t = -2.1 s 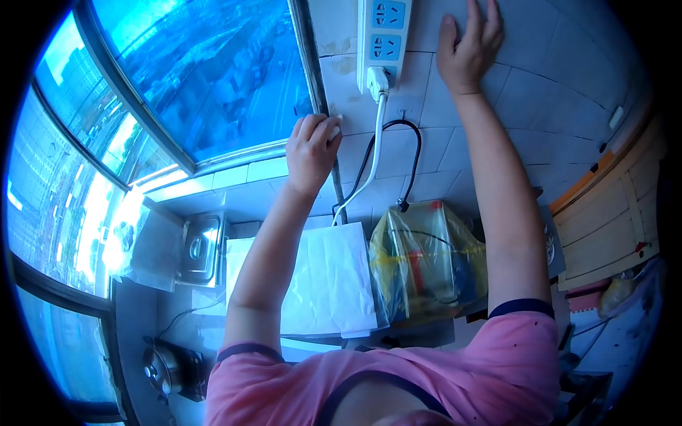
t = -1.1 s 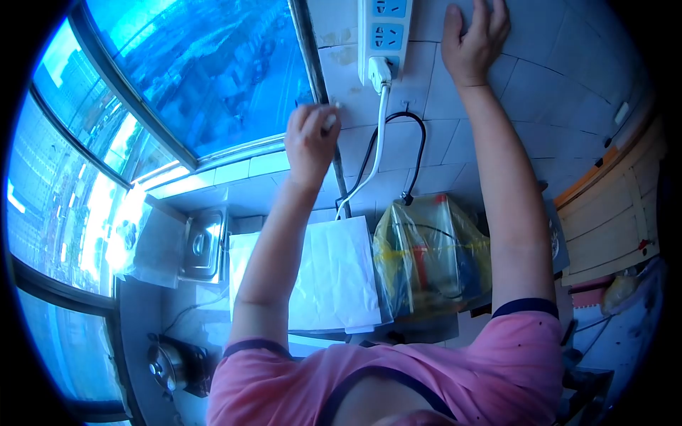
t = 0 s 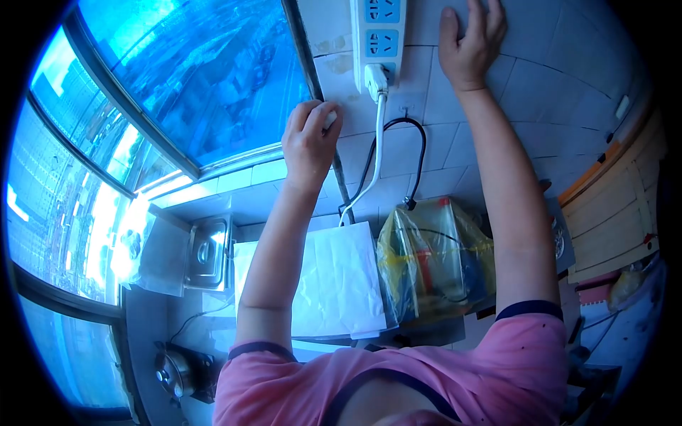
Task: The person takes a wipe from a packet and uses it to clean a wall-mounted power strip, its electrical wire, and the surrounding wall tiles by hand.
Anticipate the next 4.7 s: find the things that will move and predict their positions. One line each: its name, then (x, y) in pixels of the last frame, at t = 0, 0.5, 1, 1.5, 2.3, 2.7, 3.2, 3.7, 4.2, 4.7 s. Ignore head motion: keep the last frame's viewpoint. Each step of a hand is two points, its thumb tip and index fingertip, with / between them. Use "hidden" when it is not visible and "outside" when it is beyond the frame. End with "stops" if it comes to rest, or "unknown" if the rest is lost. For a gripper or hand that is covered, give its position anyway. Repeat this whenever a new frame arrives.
crumpled white wipe: (329, 119) (329, 130) (323, 120) (321, 124) (318, 121) (321, 128) (316, 117) (321, 131) stops
left hand: (335, 112)/(332, 106) (333, 125)/(332, 117) (328, 111)/(325, 107) (330, 116)/(326, 112) (332, 110)/(325, 112) (331, 116)/(325, 118) (325, 106)/(320, 106) (331, 115)/(324, 117) stops

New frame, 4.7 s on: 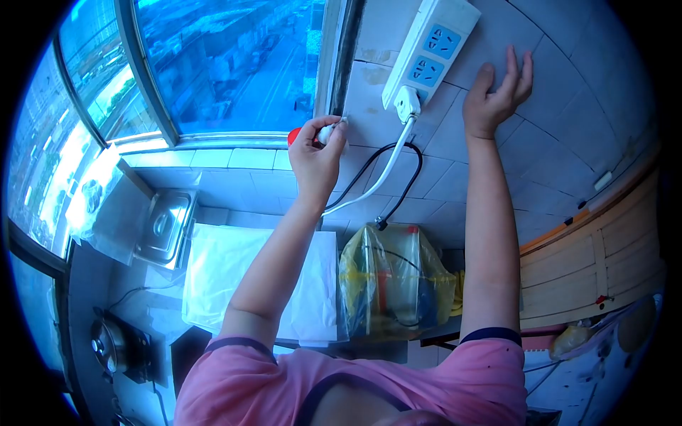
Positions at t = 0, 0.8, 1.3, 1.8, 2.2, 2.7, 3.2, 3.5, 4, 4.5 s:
crumpled white wipe: (327, 133) (332, 126) (332, 117) (336, 127) (338, 122) (339, 120) (334, 137) (335, 129) (334, 133) (333, 137)
left hand: (343, 125)/(337, 120) (344, 116)/(337, 115) (347, 110)/(340, 108) (349, 119)/(342, 115) (350, 116)/(345, 112) (351, 114)/(346, 111) (347, 128)/(342, 124) (346, 124)/(341, 119) (344, 127)/(340, 122) (343, 128)/(339, 125)

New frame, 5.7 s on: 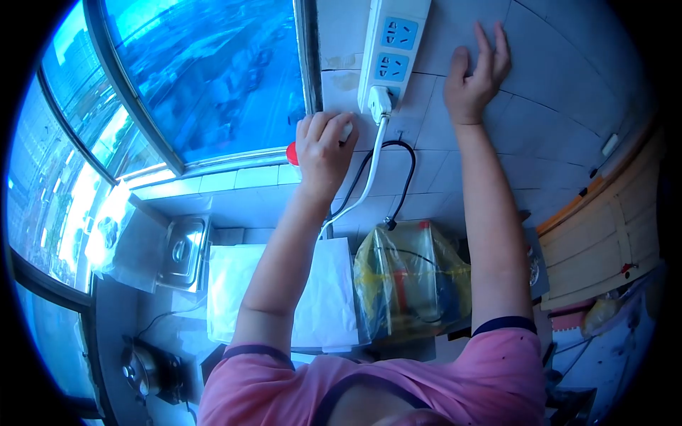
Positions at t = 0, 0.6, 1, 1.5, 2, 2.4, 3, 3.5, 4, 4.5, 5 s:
crumpled white wipe: (346, 132) (348, 141) (316, 124) (319, 89) (317, 67) (316, 81) (326, 108) (321, 85) (322, 106) (316, 87) (317, 110)
left hand: (349, 127)/(350, 120) (351, 135)/(352, 127) (326, 116)/(323, 111) (328, 77)/(325, 72) (329, 59)/(325, 55) (327, 74)/(323, 69) (334, 99)/(331, 95) (333, 77)/(329, 75) (332, 98)/(328, 94) (329, 80)/(320, 81) (329, 90)/(321, 92)

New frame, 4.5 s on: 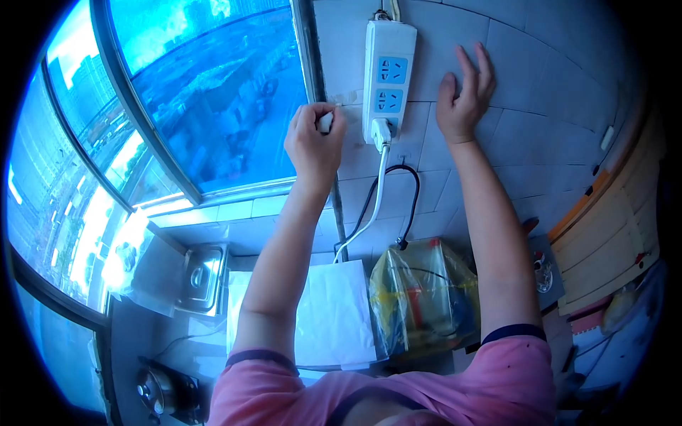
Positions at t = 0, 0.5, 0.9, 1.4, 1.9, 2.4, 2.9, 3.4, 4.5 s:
crumpled white wipe: (325, 122) (327, 143) (329, 128) (333, 138) (331, 135) (328, 141) (328, 129) (325, 143) (325, 123)
left hand: (336, 116)/(328, 116) (336, 124)/(329, 126) (338, 123)/(329, 125) (342, 126)/(332, 130) (339, 127)/(334, 129) (335, 130)/(331, 128) (335, 122)/(331, 120) (335, 124)/(329, 123) (336, 118)/(329, 117)

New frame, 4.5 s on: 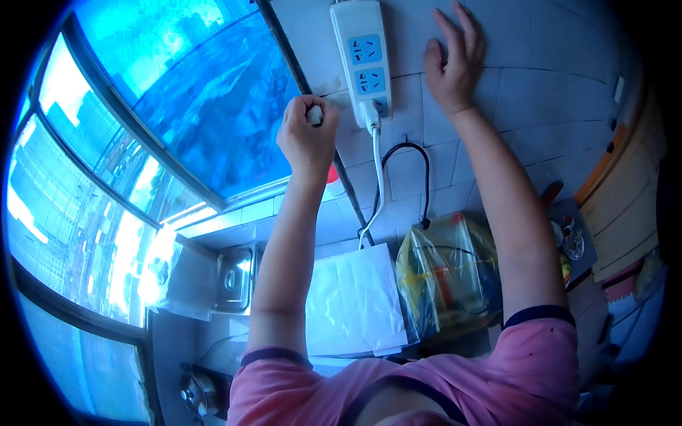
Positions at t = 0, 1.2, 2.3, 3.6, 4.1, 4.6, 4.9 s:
crumpled white wipe: (315, 115) (314, 118) (323, 117) (336, 142) (330, 125) (317, 114) (337, 116)
left hand: (325, 108)/(318, 109) (325, 112)/(318, 111) (328, 108)/(324, 106) (334, 129)/(333, 126) (334, 117)/(330, 113) (333, 97)/(333, 101) (354, 101)/(347, 101)

